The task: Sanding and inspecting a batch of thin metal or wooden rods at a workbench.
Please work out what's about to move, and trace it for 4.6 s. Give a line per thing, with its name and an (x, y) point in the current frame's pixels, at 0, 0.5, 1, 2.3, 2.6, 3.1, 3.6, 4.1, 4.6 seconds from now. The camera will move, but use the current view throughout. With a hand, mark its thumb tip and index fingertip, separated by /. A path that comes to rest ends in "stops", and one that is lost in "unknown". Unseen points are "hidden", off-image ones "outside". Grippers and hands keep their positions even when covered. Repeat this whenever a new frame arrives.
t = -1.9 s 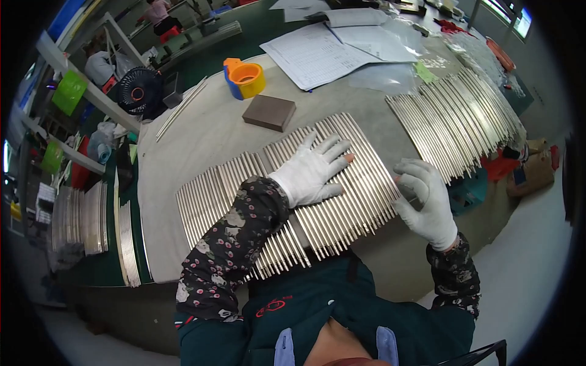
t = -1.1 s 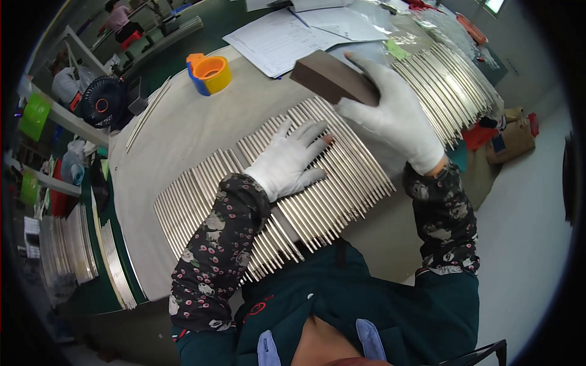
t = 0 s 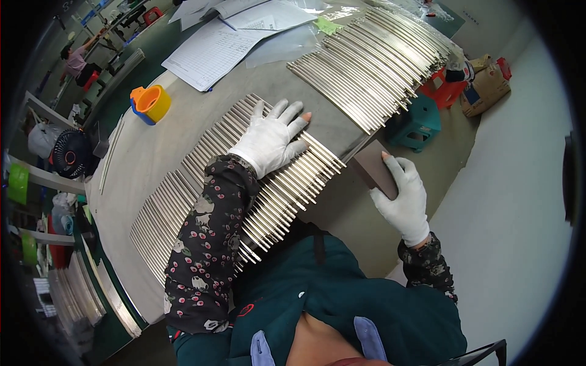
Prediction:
brown sanding block: (376, 169) (371, 169) (360, 163) (361, 158) (385, 141) (374, 150) (388, 154) (385, 159) (386, 143)
thin metal rod: (304, 134) (293, 131) (292, 127) (296, 124) (298, 121) (297, 122) (298, 123) (300, 119) (306, 114)
left hand: (305, 143)/(306, 114) (321, 164)/(318, 152) (329, 152)/(323, 147) (331, 151)/(324, 144) (332, 150)/(326, 142) (329, 148)/(323, 140) (323, 141)/(322, 129) (324, 160)/(321, 151) (325, 158)/(323, 148)
right hand: (374, 191)/(386, 156) (368, 191)/(379, 156) (357, 196)/(357, 159) (364, 182)/(365, 149) (381, 161)/(387, 131) (371, 174)/(373, 143) (384, 176)/(392, 145) (383, 181)/(390, 150) (384, 164)/(392, 132)

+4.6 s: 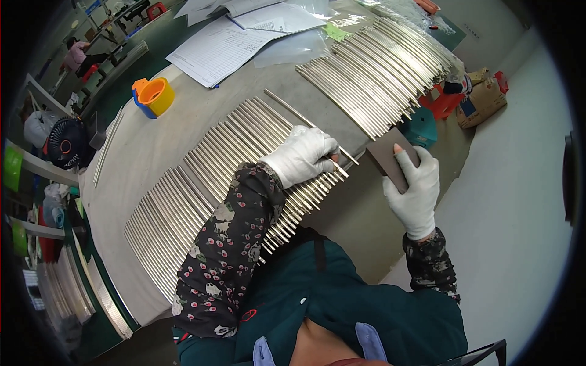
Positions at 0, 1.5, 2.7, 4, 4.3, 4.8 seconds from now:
brown sanding block: (393, 158) (394, 168) (355, 187) (384, 175) (385, 164) (353, 185)
thin metal rod: (303, 135) (313, 123) stops
thin metal rod: hidden (301, 138) (299, 137) (310, 125) stops
right hand: (390, 178)/(400, 146) (391, 192)/(402, 159) (361, 210)/(356, 178) (383, 198)/(391, 164) (379, 188)/(386, 154) (360, 210)/(356, 178)

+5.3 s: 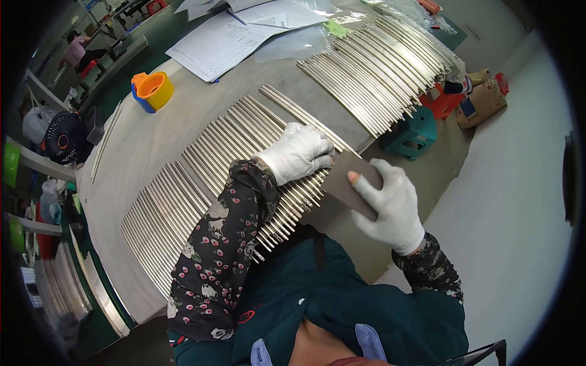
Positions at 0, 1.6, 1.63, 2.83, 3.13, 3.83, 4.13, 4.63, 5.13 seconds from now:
brown sanding block: (351, 184) (393, 166) (392, 166) (393, 154) (404, 151) (375, 177) (374, 172) (392, 158) (392, 156)
thin metal rod: (297, 135) (309, 123) stops
thin metal rod: hidden (290, 139) (290, 139) (296, 134) (294, 135) (304, 124) stops
left hand: (332, 164)/(324, 159) (317, 175)/(315, 164) (319, 175)/(316, 163) (330, 164)/(325, 161) (326, 165)/(324, 160) (323, 175)/(320, 164) (324, 172)/(322, 163) (330, 169)/(325, 164) (328, 168)/(325, 161)
right hand: (357, 208)/(353, 177) (389, 191)/(401, 154) (388, 192)/(400, 155) (383, 181)/(390, 147) (398, 175)/(409, 142) (373, 206)/(379, 169) (373, 192)/(378, 160) (381, 187)/(389, 153) (383, 185)/(391, 151)

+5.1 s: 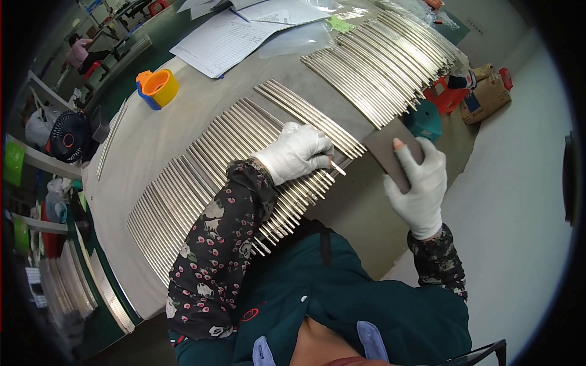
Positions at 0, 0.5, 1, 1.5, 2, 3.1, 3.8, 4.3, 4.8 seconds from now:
brown sanding block: (393, 153) (385, 165) (378, 163) (387, 152) (368, 165) (347, 197) (388, 160) (384, 166) (385, 157)
left hand: (329, 165)/(327, 158) (317, 175)/(313, 162) (324, 173)/(322, 165) (326, 171)/(323, 163) (327, 167)/(323, 162) (325, 170)/(318, 164) (327, 168)/(320, 164) (323, 173)/(318, 163) (328, 172)/(320, 164)
right hand: (385, 182)/(391, 147) (385, 192)/(392, 156) (372, 191)/(377, 154) (374, 184)/(379, 149) (366, 194)/(367, 161) (357, 215)/(357, 179) (379, 188)/(385, 154) (377, 195)/(384, 161) (372, 190)/(375, 157)

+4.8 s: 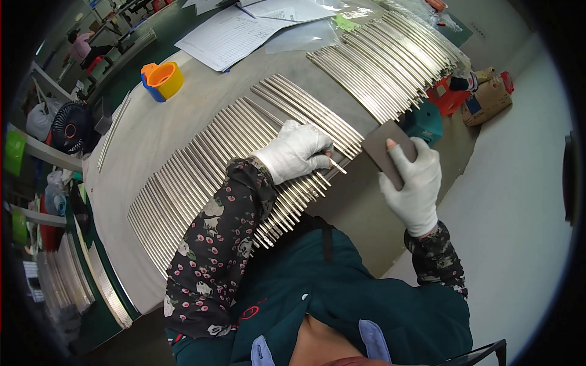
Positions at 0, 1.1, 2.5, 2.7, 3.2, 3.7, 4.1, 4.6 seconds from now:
brown sanding block: (389, 154) (367, 183) (351, 185) (391, 157) (356, 182) (398, 155) (392, 162) (379, 160)
left hand: (332, 168)/(324, 161) (326, 173)/(319, 162) (331, 163)/(321, 161) (329, 168)/(323, 160) (329, 168)/(323, 163) (326, 171)/(321, 162) (308, 182)/(305, 165) (323, 176)/(317, 168)
right hand: (376, 186)/(379, 153) (368, 212)/(371, 175) (368, 197)/(367, 164) (391, 178)/(397, 145) (369, 199)/(370, 164) (395, 179)/(404, 144) (391, 188)/(398, 151) (370, 195)/(374, 160)

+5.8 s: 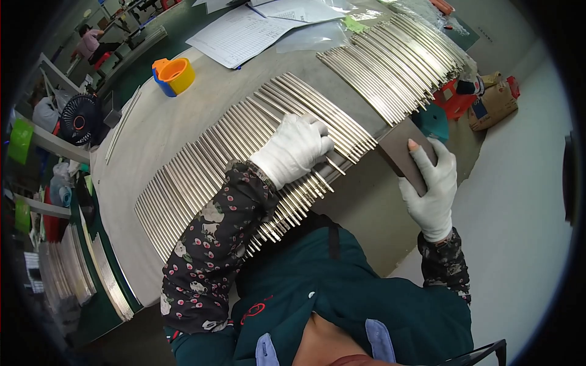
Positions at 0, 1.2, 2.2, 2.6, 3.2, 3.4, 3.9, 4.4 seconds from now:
brown sanding block: (407, 154) (352, 196) (402, 155) (399, 156) (397, 161) (391, 163) (382, 164) (390, 155)
left hand: (328, 162)/(325, 154) (334, 171)/(326, 165) (332, 169)/(326, 162) (332, 169)/(324, 162) (314, 167)/(315, 155) (312, 177)/(311, 161) (326, 173)/(323, 166) (323, 174)/(319, 161)
right hand: (404, 179)/(413, 143) (371, 205)/(370, 173) (399, 178)/(405, 144) (389, 184)/(395, 149) (394, 186)/(402, 151) (390, 189)/(398, 153) (375, 191)/(379, 158) (380, 184)/(383, 151)

